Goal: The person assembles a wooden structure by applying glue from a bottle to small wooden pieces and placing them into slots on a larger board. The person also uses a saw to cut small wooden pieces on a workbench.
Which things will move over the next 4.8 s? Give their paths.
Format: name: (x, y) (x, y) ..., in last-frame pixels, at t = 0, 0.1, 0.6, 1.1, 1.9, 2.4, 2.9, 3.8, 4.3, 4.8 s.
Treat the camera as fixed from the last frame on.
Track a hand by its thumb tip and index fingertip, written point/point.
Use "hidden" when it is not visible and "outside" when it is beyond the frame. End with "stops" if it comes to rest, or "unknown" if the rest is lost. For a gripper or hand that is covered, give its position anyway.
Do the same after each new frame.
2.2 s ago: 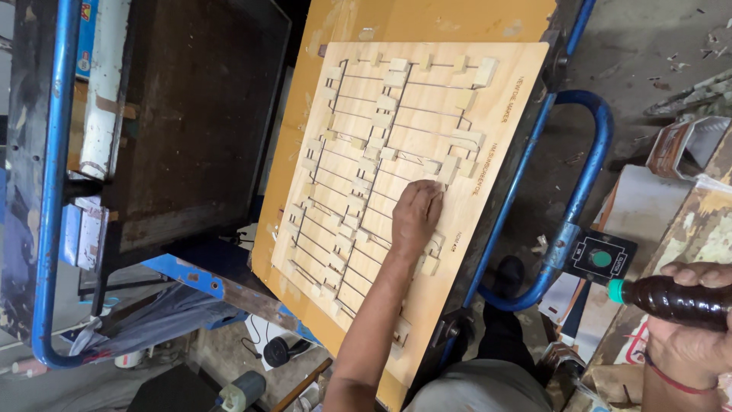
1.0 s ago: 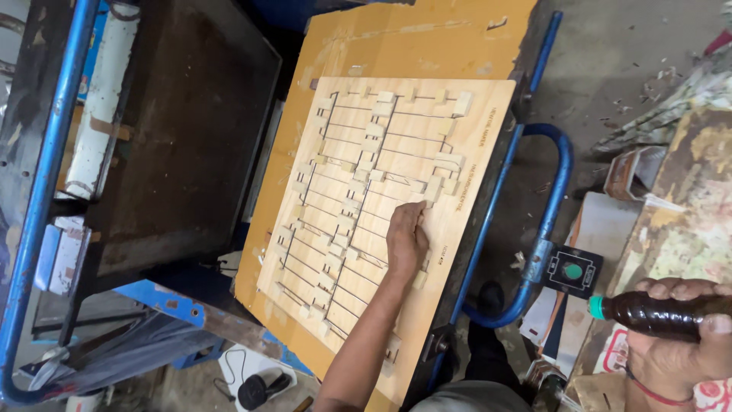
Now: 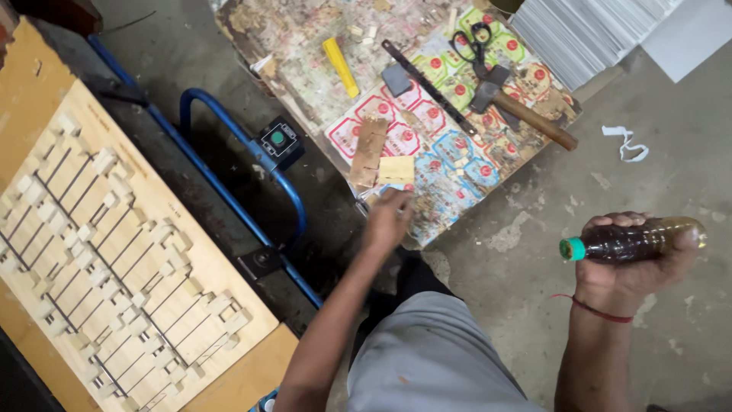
brown glue bottle with green cap: (635, 241) (644, 241) (624, 198) (394, 218) (233, 123) (234, 94) (245, 99) (312, 101) (607, 190) (664, 224)
small pale wooden piece: hidden hidden (436, 189) (358, 268) (139, 244) (67, 166) (78, 174) hidden hidden hidden
left hand: (411, 204)/(412, 195) (443, 205)/(443, 193) (448, 178)/(446, 175) (359, 268)/(352, 264) (147, 250)/(133, 245) (67, 173)/(58, 163) (76, 174)/(74, 167) (39, 204)/(27, 201) (296, 221)/(293, 215) (474, 168)/(461, 137)
right hand: (690, 241)/(648, 235) (695, 243)/(654, 235) (667, 183)/(631, 184) (412, 197)/(391, 193) (228, 111)/(225, 104) (234, 84)/(233, 78) (246, 86)/(244, 81) (324, 74)/(315, 81) (662, 185)/(618, 189) (718, 222)/(670, 216)

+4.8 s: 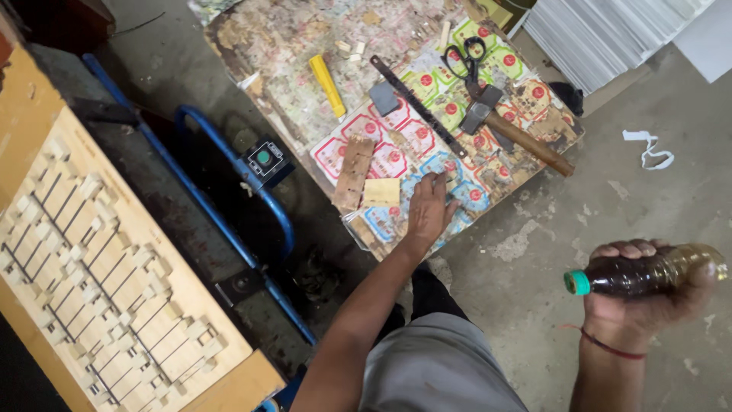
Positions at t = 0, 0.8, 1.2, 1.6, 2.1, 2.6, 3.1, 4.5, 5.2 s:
brown glue bottle with green cap: (648, 274) (569, 218) (603, 214) (481, 268) (303, 348) outside outside (96, 311) (125, 299)
small pale wooden piece: hidden hidden hidden hidden hidden outside outside (6, 394) (63, 380)
left hand: (458, 202)/(444, 171) (390, 221)/(399, 212) (417, 230)/(420, 215) (424, 192)/(426, 192) (307, 318)/(307, 302) outside outside (8, 398)/(5, 393) (63, 380)/(59, 378)
right hand: (705, 277)/(655, 266) (601, 165)/(575, 173) (661, 196)/(616, 204) (516, 152)/(493, 165) (359, 187)/(345, 201) outside outside (85, 306)/(89, 295) (117, 292)/(119, 286)

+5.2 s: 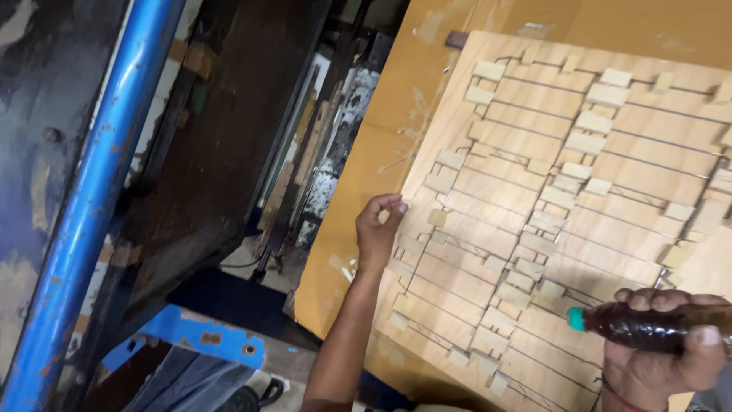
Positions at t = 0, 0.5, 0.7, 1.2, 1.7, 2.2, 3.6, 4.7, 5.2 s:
brown glue bottle with green cap: (657, 325) (646, 337) (634, 336) (633, 328) (627, 332) (632, 339) (550, 279) (618, 300) (608, 300)
small pale wooden piece: (403, 204) (390, 203) (382, 231) (388, 239) (401, 274) hidden hidden hidden hidden
small pale wooden piece: hidden hidden hidden hidden hidden hidden (464, 298) (428, 241) (429, 235)
left hand: (405, 205)/(400, 197) (388, 208)/(383, 200) (382, 230)/(378, 224) (385, 246)/(381, 239) (403, 275)/(398, 268) (390, 270)/(385, 264) (458, 303)/(458, 292) (426, 244)/(422, 237) (427, 236)/(425, 235)
right hand: (695, 335)/(682, 319) (704, 352)/(672, 332) (695, 358)/(659, 332) (683, 362)/(656, 325) (680, 361)/(653, 329) (690, 358)/(662, 333) (590, 261)/(560, 260) (631, 296)/(635, 283) (615, 297)/(621, 279)

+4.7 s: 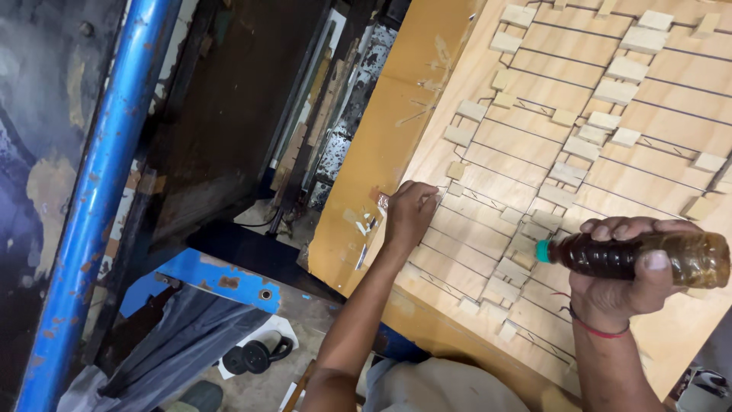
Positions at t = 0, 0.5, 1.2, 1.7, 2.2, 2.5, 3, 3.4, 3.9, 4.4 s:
brown glue bottle with green cap: (635, 256) (624, 256) (622, 261) (618, 245) (601, 240) (597, 246) (642, 247) (643, 248) (659, 262) (665, 282)
small pale wooden piece: hidden hidden hidden (464, 222) (496, 240) (499, 242) (464, 151) (464, 146) stops
left hand: (436, 198)/(432, 191) (437, 191)/(435, 188) (406, 180)/(397, 164) (457, 228)/(462, 213) (490, 242)/(493, 233) (497, 247)/(498, 239) (462, 153)/(460, 146) stops
right hand: (650, 252)/(656, 239) (633, 253)/(641, 235) (634, 252)/(638, 240) (648, 241)/(633, 226) (621, 235)/(624, 217) (607, 237)/(621, 218) (650, 239)/(664, 228) (652, 243)/(662, 232) (675, 258)/(681, 244) (684, 279)/(694, 263)

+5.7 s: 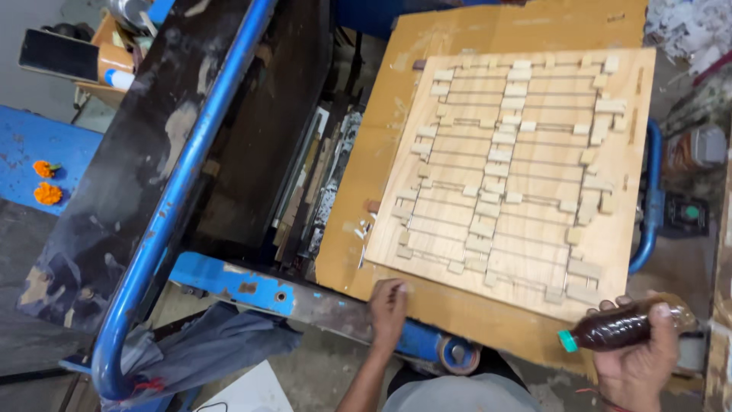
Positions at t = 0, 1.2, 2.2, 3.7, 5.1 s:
brown glue bottle with green cap: (626, 325) outside outside outside hidden
small pale wooden piece: hidden hidden hidden outside (618, 360)
left hand: (403, 287)/(403, 283) outside outside outside (620, 365)/(614, 345)
right hand: (660, 311)/(647, 302) outside outside outside outside

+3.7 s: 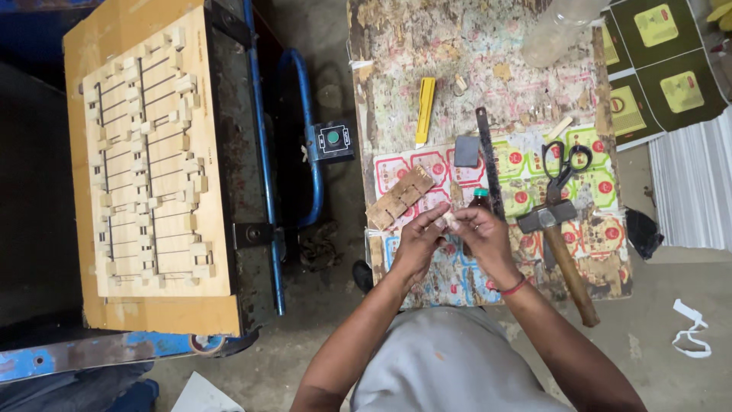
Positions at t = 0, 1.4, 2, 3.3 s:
brown glue bottle with green cap: (479, 208) hidden (493, 254) (501, 136)
small pale wooden piece: (448, 219) (217, 316) (331, 249) hidden
left hand: (441, 225)/(448, 213) (212, 321)/(215, 304) (327, 248)/(334, 238) (399, 209)/(382, 178)
right hand: (456, 226)/(454, 216) (381, 204)/(391, 192) (492, 256)/(500, 246) (488, 191)/(490, 188)

